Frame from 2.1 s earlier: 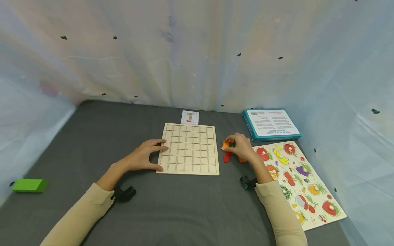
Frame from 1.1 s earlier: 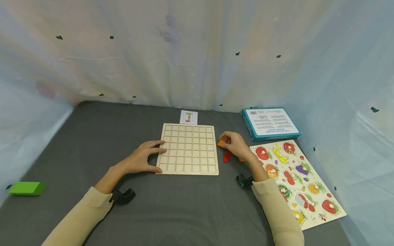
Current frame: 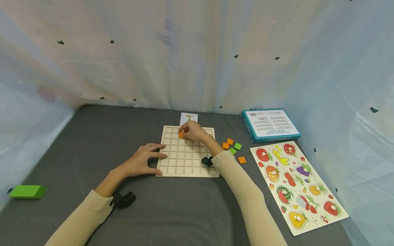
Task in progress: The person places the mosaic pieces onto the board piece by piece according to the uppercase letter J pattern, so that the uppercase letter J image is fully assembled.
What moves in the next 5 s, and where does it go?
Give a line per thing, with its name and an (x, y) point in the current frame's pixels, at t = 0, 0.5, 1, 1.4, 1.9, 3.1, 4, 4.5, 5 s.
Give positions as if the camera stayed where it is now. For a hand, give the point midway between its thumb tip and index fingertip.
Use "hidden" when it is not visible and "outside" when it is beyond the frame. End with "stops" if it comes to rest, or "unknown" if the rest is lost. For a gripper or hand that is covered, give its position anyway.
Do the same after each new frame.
orange square tile: (230, 141) (230, 141) (230, 141) (230, 141) (230, 141) (230, 140) (200, 133) (196, 136) (196, 136)
right hand: (177, 134) (178, 136) (178, 136) (184, 133) (226, 139) (226, 139) (197, 132) (192, 135) (192, 135)

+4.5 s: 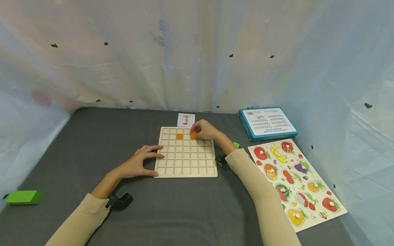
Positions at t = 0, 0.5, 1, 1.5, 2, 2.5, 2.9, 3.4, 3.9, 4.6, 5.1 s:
green square tile: (236, 144) (236, 144) (236, 144) (236, 144) (236, 144) (236, 144) (236, 144) (236, 144) (235, 146) (233, 143) (197, 132)
right hand: (190, 135) (189, 135) (190, 137) (190, 137) (189, 136) (190, 145) (195, 143) (231, 145) (233, 146) (230, 142) (195, 131)

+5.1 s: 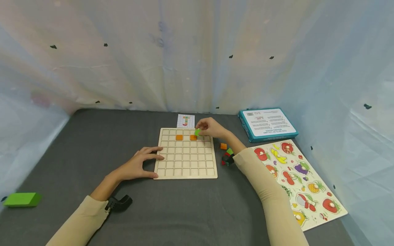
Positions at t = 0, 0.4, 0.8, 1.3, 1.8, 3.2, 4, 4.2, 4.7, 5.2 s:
green square tile: (197, 133) (187, 135) stops
right hand: (195, 132) (183, 134) (183, 135) (183, 135) (182, 134) (187, 141) (221, 146) (221, 147) (220, 148) (218, 146)

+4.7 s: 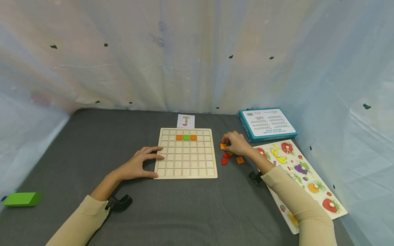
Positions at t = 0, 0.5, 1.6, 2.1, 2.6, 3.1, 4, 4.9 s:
orange square tile: (223, 146) (221, 146) (188, 143) stops
right hand: (220, 148) (217, 146) (183, 141) (183, 143) (183, 144) (184, 146) unknown

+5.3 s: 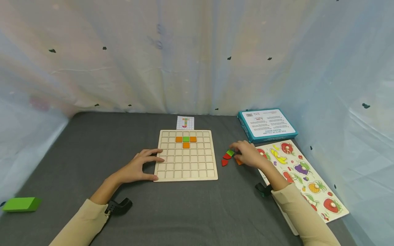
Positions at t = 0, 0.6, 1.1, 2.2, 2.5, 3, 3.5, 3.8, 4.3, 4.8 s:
green square tile: (230, 152) (231, 152) (232, 153) (187, 150) stops
right hand: (230, 154) (228, 154) (229, 153) (184, 150) (183, 151) (182, 153) (185, 152) (183, 161) stops

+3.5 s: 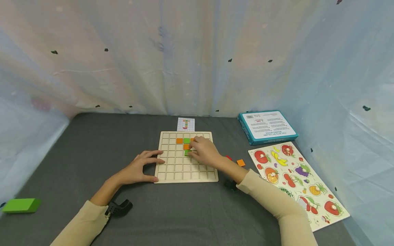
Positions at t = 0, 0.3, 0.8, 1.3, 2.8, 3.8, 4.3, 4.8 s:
orange square tile: (241, 163) (241, 163) (241, 163) (241, 163) (241, 163) (241, 163) (238, 163) (203, 160)
right hand: (185, 153) (184, 162) (182, 164) (182, 165) (233, 162) (238, 163) (235, 163) (199, 160)

